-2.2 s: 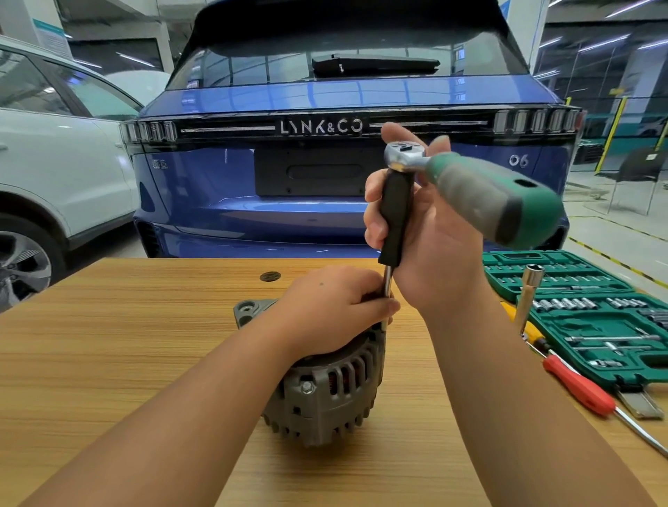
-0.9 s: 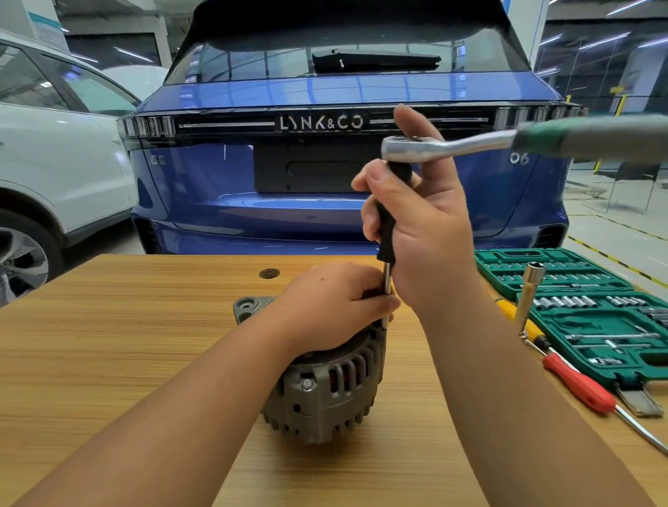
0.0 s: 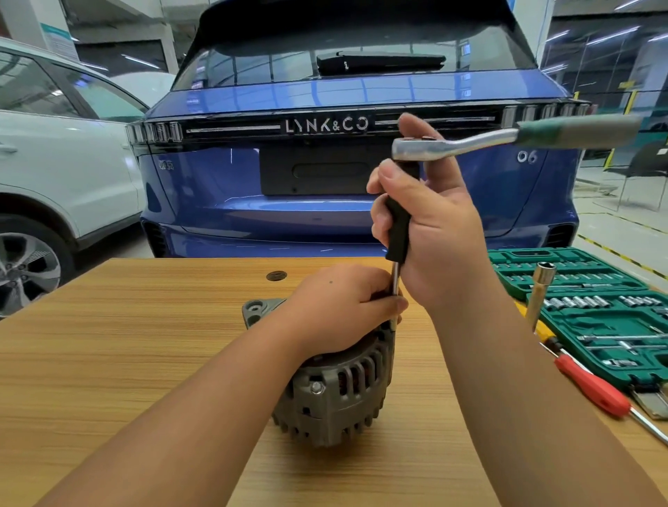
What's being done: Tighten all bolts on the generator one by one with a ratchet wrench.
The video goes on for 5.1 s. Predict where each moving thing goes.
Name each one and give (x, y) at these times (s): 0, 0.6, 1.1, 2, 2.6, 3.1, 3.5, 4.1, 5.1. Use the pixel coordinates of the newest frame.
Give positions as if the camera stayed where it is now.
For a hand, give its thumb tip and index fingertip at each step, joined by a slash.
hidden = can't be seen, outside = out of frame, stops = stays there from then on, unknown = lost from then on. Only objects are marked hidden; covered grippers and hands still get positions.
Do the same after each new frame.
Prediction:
ratchet wrench with green and gray handle: (525, 133) (431, 169) (536, 148) (521, 140) (346, 153) (512, 143) (513, 160) (528, 143) (515, 138)
right hand: (381, 166)/(391, 125) (417, 141)/(384, 152) (382, 174)/(400, 130) (392, 167)/(397, 133) (402, 142)/(387, 156) (377, 172)/(393, 126) (445, 144)/(384, 128) (380, 167)/(388, 124) (389, 166)/(393, 129)

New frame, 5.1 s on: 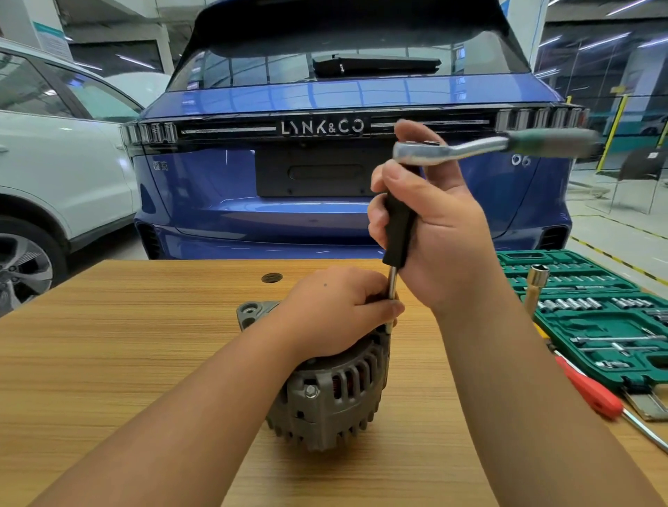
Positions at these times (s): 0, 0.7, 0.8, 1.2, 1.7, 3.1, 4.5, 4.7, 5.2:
ratchet wrench with green and gray handle: (509, 142) (377, 133) (426, 131) (512, 148) (340, 132) (487, 155) (412, 138) (533, 153) (438, 179)
black-handled socket driver: (398, 233) (404, 235) (398, 235) (392, 233) (406, 236) (394, 233) (414, 235) (399, 234) (394, 234)
right hand: (385, 169)/(388, 132) (382, 158)/(383, 169) (383, 168)/(374, 152) (375, 177)/(387, 123) (387, 157)/(385, 169) (397, 173)/(384, 125) (390, 154)/(389, 162) (380, 174)/(391, 122) (428, 141)/(373, 132)

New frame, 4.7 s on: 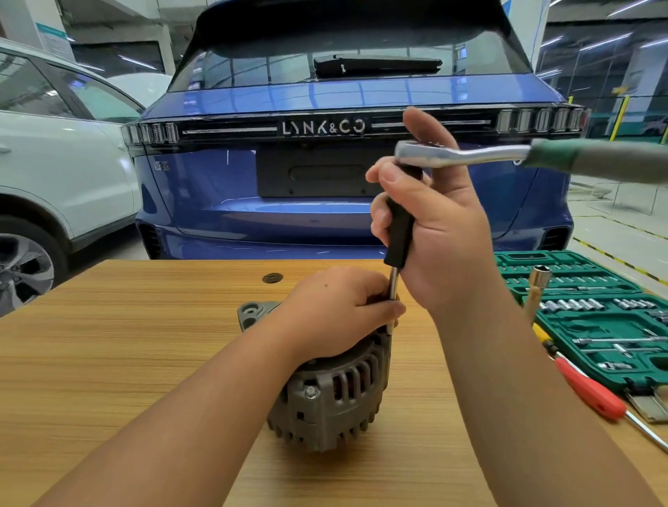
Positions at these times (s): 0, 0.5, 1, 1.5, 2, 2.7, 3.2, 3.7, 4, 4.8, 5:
ratchet wrench with green and gray handle: (535, 153) (439, 179) (516, 158) (425, 172) (477, 166) (527, 144) (463, 172) (453, 167) (418, 170) (520, 155) (521, 157)
right hand: (381, 174)/(392, 122) (430, 141)/(375, 132) (380, 170)/(394, 122) (414, 143)/(386, 153) (385, 178)/(395, 123) (381, 170)/(389, 133) (433, 143)/(379, 138) (369, 178)/(383, 122) (433, 148)/(378, 131) (405, 173)/(383, 132) (463, 136)/(381, 140)

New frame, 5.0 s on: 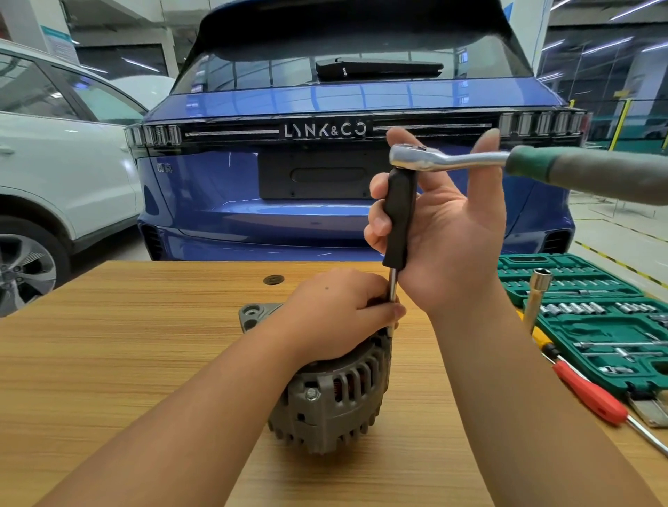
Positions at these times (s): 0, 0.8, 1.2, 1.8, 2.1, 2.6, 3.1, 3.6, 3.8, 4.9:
ratchet wrench with green and gray handle: (520, 161) (519, 171) (387, 140) (443, 178) (438, 146) (466, 165) (454, 146) (454, 173) (368, 164) (481, 170)
right hand: (463, 140)/(382, 144) (410, 173)/(387, 132) (384, 160)/(388, 178) (418, 160)/(378, 136) (390, 157)/(394, 173) (408, 174)/(390, 130) (378, 164)/(379, 166) (435, 162)/(389, 132) (410, 137)/(388, 168) (438, 137)/(384, 141)

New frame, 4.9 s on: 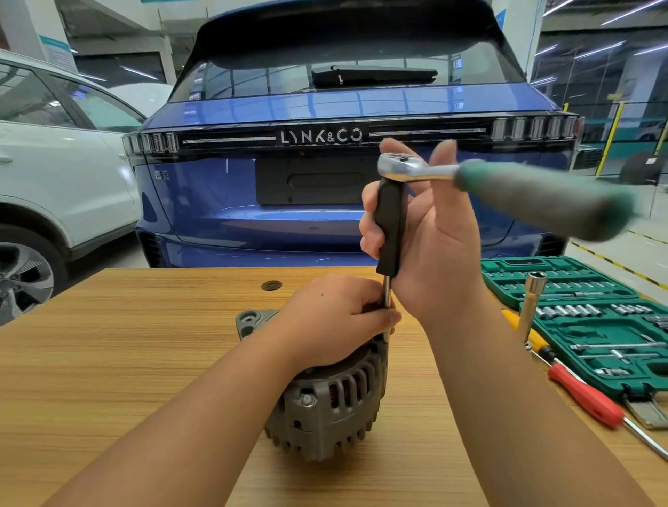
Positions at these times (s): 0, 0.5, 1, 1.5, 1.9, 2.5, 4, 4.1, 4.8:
ratchet wrench with green and gray handle: (472, 177) (514, 158) (467, 177) (506, 164) (511, 171) (533, 157) (664, 413) outside outside
black-handled socket driver: (390, 244) (393, 240) (394, 242) (388, 243) (389, 243) (394, 231) (409, 306) (418, 315) (465, 325)
left hand: (398, 308)/(391, 319) (399, 307)/(393, 316) (398, 307)/(391, 318) (398, 306)/(394, 316) (399, 305)/(392, 318) (404, 294)/(398, 313) (424, 324)/(395, 336) (441, 335)/(410, 335) (461, 336)/(445, 362)
right hand: (429, 145)/(377, 149) (370, 187)/(385, 147) (430, 150)/(380, 154) (374, 175)/(382, 144) (380, 173)/(383, 146) (384, 154)/(385, 131) (534, 239)/(479, 257) (547, 254)/(489, 265) outside/(599, 257)

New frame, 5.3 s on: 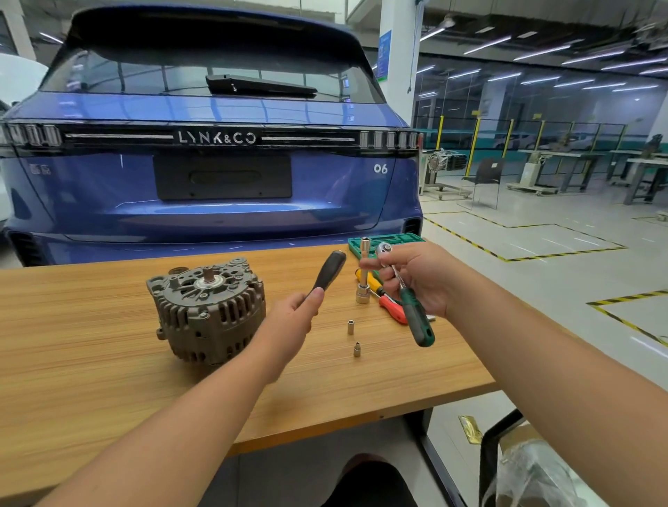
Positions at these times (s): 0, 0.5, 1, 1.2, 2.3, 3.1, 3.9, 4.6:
ratchet wrench with green and gray handle: (405, 294) (399, 323) hidden hidden hidden (399, 336) hidden hidden
black-handled socket driver: (320, 283) (312, 306) (327, 319) (328, 319) (350, 300) (373, 286) (376, 341) hidden
small silver socket: hidden hidden hidden hidden hidden (319, 330) (353, 338) hidden
left hand: (318, 288)/(320, 314) (312, 310)/(315, 331) (323, 323)/(319, 340) (322, 322)/(319, 338) (321, 324)/(319, 351) (328, 328)/(327, 335) (354, 335)/(353, 334) (328, 348)/(328, 335)
right hand: (376, 264)/(372, 256) (382, 300)/(373, 294) (389, 314)/(381, 309) (392, 324)/(383, 318) (368, 253)/(355, 268) (365, 294)/(376, 296) (364, 325)/(369, 320) (288, 269)/(297, 268)

